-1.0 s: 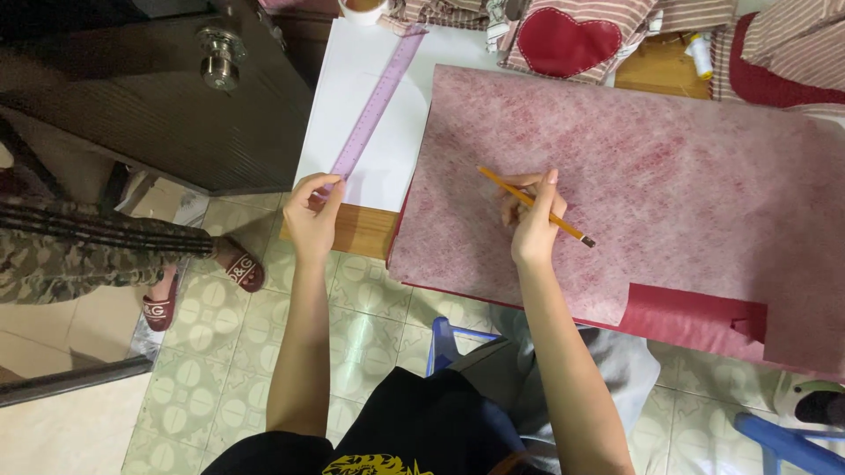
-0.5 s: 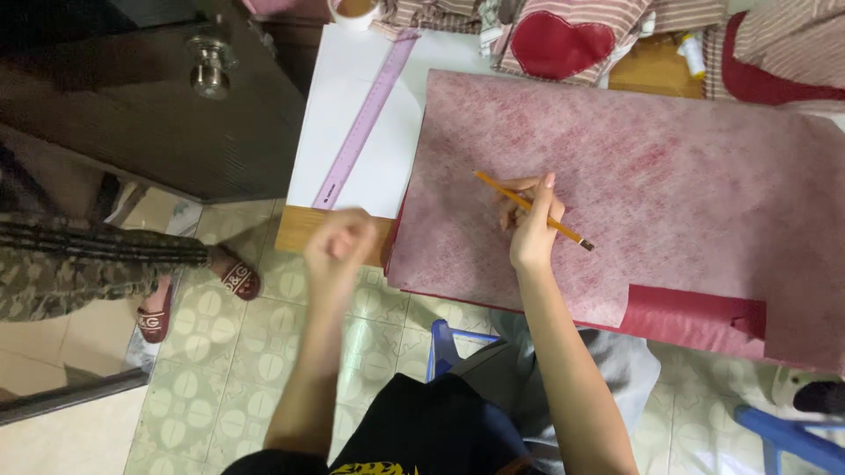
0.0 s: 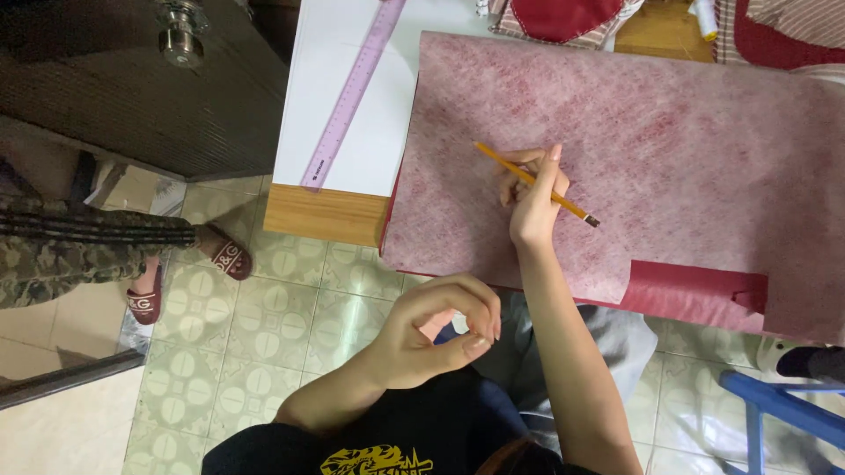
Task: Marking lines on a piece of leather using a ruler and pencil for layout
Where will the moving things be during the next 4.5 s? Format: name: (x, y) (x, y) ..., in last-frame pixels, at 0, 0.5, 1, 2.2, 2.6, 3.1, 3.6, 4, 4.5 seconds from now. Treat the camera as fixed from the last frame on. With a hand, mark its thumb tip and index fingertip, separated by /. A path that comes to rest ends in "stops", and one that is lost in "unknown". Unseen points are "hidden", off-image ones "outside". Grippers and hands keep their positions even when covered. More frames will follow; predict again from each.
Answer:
orange pencil: (536, 183) (535, 184) (535, 185) (535, 185) (534, 188) (534, 188) (535, 187) (532, 186) (490, 217)
left hand: (499, 342)/(492, 336) (493, 356)/(488, 354) (492, 362)/(491, 359) (501, 378)/(496, 374) (498, 460)/(486, 437) (500, 443)/(509, 450) (468, 419)/(506, 389) (425, 250)/(419, 270) (415, 175)/(409, 136)
right hand: (559, 151)/(504, 154) (557, 150)/(503, 164) (557, 151)/(503, 164) (556, 153)/(499, 165) (556, 153)/(500, 166) (557, 153)/(502, 168) (556, 152)/(504, 166) (534, 148)/(503, 156) (470, 196)/(474, 184)

